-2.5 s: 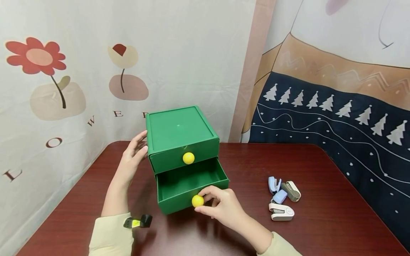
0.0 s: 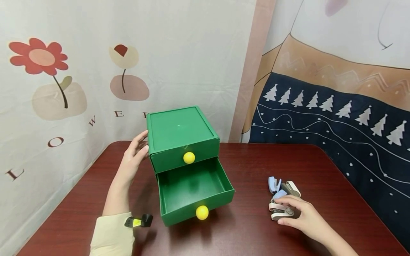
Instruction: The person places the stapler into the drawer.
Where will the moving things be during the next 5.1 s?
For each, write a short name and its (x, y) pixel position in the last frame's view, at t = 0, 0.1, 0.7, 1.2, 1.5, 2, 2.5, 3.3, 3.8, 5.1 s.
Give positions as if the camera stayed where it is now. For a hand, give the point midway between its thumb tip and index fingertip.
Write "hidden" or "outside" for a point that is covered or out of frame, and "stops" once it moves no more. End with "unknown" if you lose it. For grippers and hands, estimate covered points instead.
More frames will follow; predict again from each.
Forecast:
white mini stapler: (281, 211) (282, 211) (281, 211) (279, 212) (275, 210) (269, 200) (259, 186) (231, 173) (215, 173) (208, 185)
right hand: (271, 211) (272, 212) (272, 213) (269, 213) (265, 211) (259, 201) (249, 186) (221, 174) (205, 174) (207, 175)

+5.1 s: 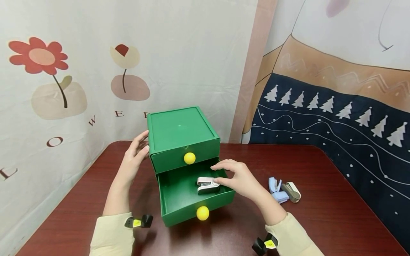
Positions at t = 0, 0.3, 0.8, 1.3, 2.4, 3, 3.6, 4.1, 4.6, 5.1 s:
grey and white mini stapler: (292, 192) (292, 192) (292, 192) (292, 192) (292, 192) (291, 188) (281, 182) (263, 183) (244, 180) (216, 180)
right hand: (208, 175) (219, 174) (251, 178) (275, 183) (284, 192) (284, 187) (274, 183) (256, 182) (236, 180) (207, 181)

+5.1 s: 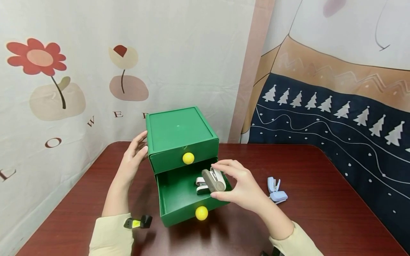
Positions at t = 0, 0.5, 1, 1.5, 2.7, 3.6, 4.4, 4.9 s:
grey and white mini stapler: (214, 180) (195, 183) (191, 186) (189, 200) stops
right hand: (206, 181) (187, 185) (182, 188) (184, 190) (229, 185) (267, 193) (273, 197) (271, 199)

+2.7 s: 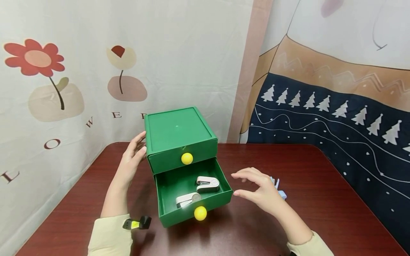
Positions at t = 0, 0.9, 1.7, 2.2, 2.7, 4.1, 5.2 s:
light blue mini stapler: (283, 195) (276, 197) (277, 197) (276, 199) (274, 197) (240, 179) (215, 186)
right hand: (228, 185) (266, 192) (272, 197) (270, 199) (268, 196) (234, 180) (205, 184)

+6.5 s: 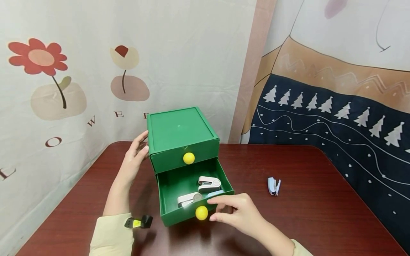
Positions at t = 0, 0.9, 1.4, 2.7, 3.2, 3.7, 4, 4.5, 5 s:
green drawer with yellow knob: (193, 191) (192, 189) (188, 181) (187, 174) stops
green drawer with yellow knob: hidden hidden (185, 193) (185, 193) (187, 190) (190, 196) (192, 200) (194, 205) (195, 205)
right hand: (205, 212) (191, 209) (184, 186) (190, 189) (184, 192) (187, 205) (190, 213) (196, 224) (227, 204)

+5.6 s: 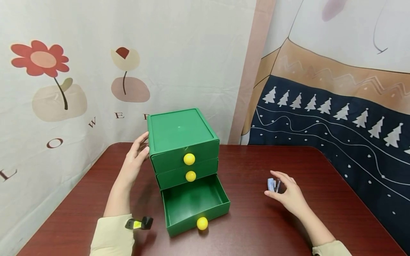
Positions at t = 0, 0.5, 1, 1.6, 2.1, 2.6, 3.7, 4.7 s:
light blue mini stapler: (273, 186) (273, 186) (274, 186) (264, 181) (241, 178) (216, 184) (212, 197) (212, 197)
right hand: (263, 183) (268, 184) (268, 186) (259, 182) (234, 180) (210, 186) (204, 195) (201, 221)

